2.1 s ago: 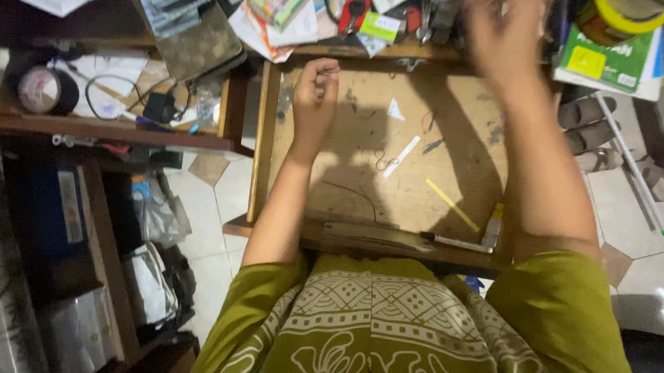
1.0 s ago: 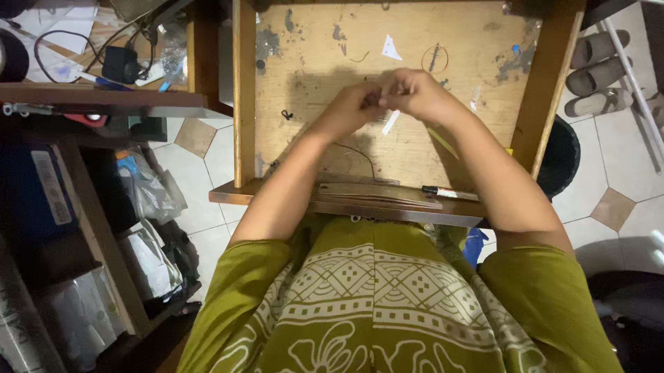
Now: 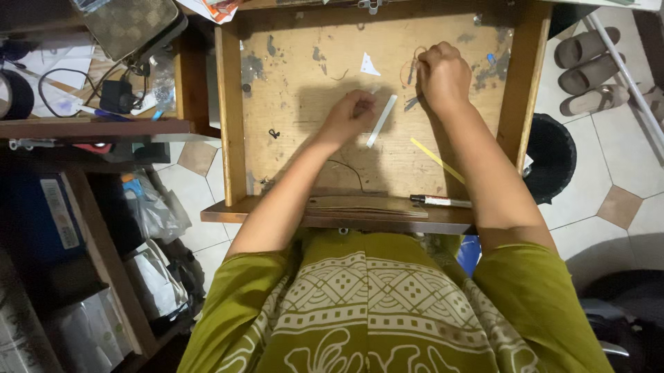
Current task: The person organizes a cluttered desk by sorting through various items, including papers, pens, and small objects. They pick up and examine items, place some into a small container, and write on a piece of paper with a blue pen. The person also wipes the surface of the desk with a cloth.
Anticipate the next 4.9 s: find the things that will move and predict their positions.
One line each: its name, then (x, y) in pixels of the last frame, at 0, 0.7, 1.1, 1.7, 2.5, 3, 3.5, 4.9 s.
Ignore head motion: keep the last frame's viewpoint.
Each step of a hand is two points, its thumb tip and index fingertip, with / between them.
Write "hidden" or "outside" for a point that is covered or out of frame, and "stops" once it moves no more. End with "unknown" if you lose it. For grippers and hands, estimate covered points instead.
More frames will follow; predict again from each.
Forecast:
left hand: (373, 113)/(373, 100) (431, 23)/outside (406, 43)/(404, 18) (337, 72)/(333, 54) (336, 93)/(337, 74) (380, 75)/(380, 54) (359, 49)/(363, 29) (331, 68)/(338, 47)

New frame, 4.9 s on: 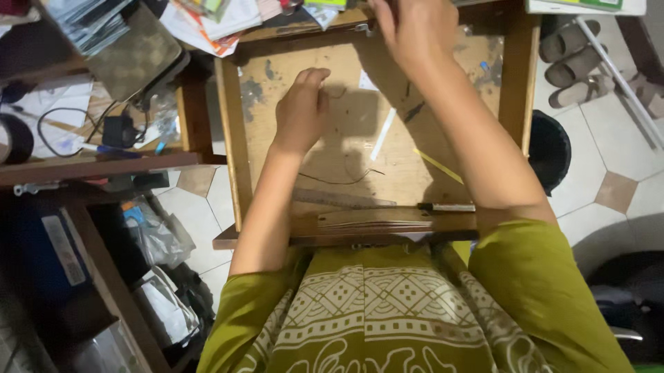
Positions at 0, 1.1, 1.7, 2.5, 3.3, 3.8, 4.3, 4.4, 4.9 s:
clear plastic ruler: (340, 198) (316, 197) (336, 200) (336, 200) (296, 175) (297, 153) (328, 110) (315, 94) (462, 20)
left hand: (320, 92)/(325, 72) (321, 114)/(322, 107) (333, 96)/(335, 80) (334, 63)/(332, 41) (283, 112)/(283, 99) (278, 107)/(275, 98) (280, 107)/(278, 96) (285, 108)/(281, 95) (350, 86)/(340, 51)

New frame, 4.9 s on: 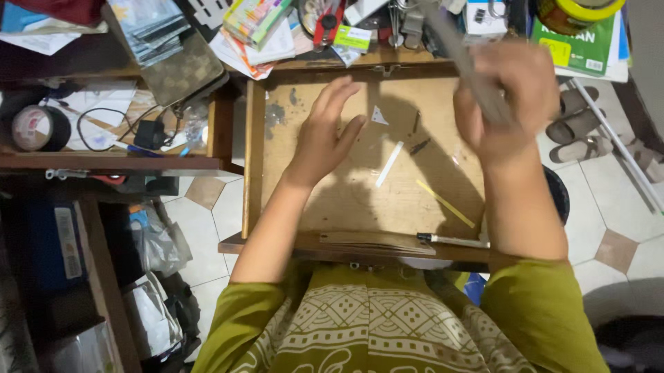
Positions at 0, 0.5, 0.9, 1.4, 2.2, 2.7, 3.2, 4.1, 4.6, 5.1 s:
clear plastic ruler: (469, 70) (456, 13) outside outside stops
glue bottle with yellow cap: (475, 189) (475, 189) (475, 189) (475, 189) (475, 189) hidden hidden outside outside outside
slim white Snowman marker: (453, 240) (453, 240) (453, 240) (453, 240) (453, 240) (453, 240) (495, 253) outside outside outside
left hand: (363, 118)/(356, 86) (366, 135)/(366, 114) (374, 157)/(380, 144) (386, 166)/(389, 153) (464, 151)/(477, 119) (439, 227)/(437, 218) (425, 243)/(425, 240) (461, 29)/(464, 23) (440, 24)/outside outside

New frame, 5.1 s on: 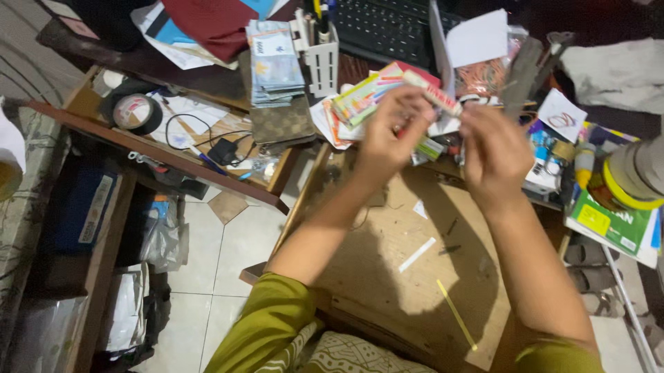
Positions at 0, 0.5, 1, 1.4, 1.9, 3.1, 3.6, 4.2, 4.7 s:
slim white Snowman marker: (436, 95) (393, 21) (460, 25) (513, 102) (533, 146) hidden hidden hidden hidden
thick white marker with black cap: hidden (323, 4) (342, 20) (414, 118) (430, 140) (532, 171) (586, 146) (523, 149) (466, 217)
white plastic pen holder: (320, 64) (333, 57) (348, 48) (411, 111) (425, 127) (411, 114) (439, 143) (465, 192) (431, 201)
blue ballpoint pen: (331, 8) (331, 8) (377, 58) (437, 155) (452, 176) hidden (524, 340) stops
long black pen: hidden hidden hidden (421, 149) (434, 175) hidden (456, 202) (473, 246) (444, 242)
left hand: (423, 116)/(415, 93) (345, 55)/outside (354, 84)/(320, 7) (400, 150)/(407, 103) (424, 165)/(423, 122) (414, 152)/(409, 103) (442, 180)/(442, 136) (451, 228)/(473, 186) (432, 246)/(426, 189)
right hand: (465, 124)/(467, 116) (434, 29)/(434, 21) (525, 36)/(541, 24) (565, 123)/(587, 114) (544, 161)/(559, 161) (559, 215)/(604, 192) (631, 188)/(647, 168) (534, 164)/(547, 149) (467, 216)/(469, 208)

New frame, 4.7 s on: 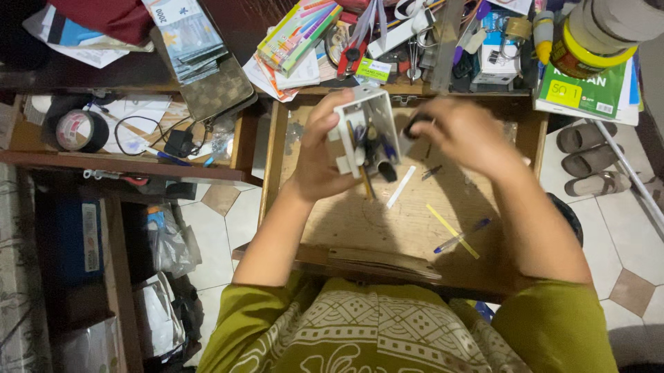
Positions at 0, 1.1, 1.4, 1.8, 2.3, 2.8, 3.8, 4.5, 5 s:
thick white marker with black cap: (413, 133) (378, 192) stops
white plastic pen holder: (365, 130) (408, 136) (430, 174) (446, 215) (408, 173) (392, 159) (367, 145) (369, 153) (370, 162)
blue ballpoint pen: (462, 236) (462, 236) (462, 236) (452, 248) (487, 186) (443, 171) (375, 153) (372, 137) (371, 137)
long black pen: (386, 169) (424, 165) (445, 202) (454, 238) (421, 197) (412, 187) hidden hidden (377, 150)
left hand: (382, 176)/(342, 122) (414, 174)/(393, 110) (426, 209)/(426, 145) (435, 241)/(448, 184) (412, 206)/(398, 156) (400, 192)/(380, 150) (383, 177)/(340, 120) (382, 178)/(345, 109) (382, 180)/(351, 109)
right hand: (417, 130)/(417, 120) (455, 119)/(441, 102) (470, 173)/(464, 165) (466, 237)/(458, 223) (487, 196)/(490, 188) (435, 168)/(438, 161) (396, 168)/(389, 151) (385, 162)/(386, 155) (378, 151)/(385, 143)

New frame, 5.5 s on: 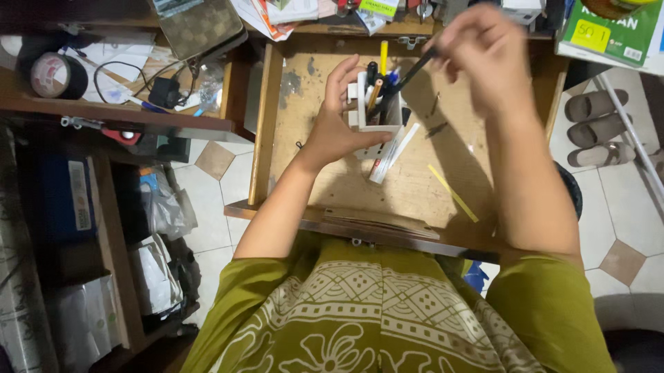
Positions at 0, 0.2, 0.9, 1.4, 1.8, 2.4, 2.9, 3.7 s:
white plastic pen holder: (378, 116) (368, 115) (360, 96) outside outside outside hidden hidden
blue ballpoint pen: (392, 83) (382, 86) (373, 65) outside outside outside hidden hidden
long black pen: (409, 76) (445, 41) outside outside outside outside (415, 112) (356, 93)
white paper pad with binder clip: hidden hidden hidden outside outside outside (342, 34) (346, 130)
left hand: (388, 141)/(355, 58) (382, 139)/(345, 56) (373, 124)/(325, 33) outside outside outside (334, 57)/(324, 31) (344, 136)/(331, 108)
right hand: (442, 42)/(445, 42) outside outside outside outside outside (390, 115)/(380, 94) (346, 98)/(348, 97)

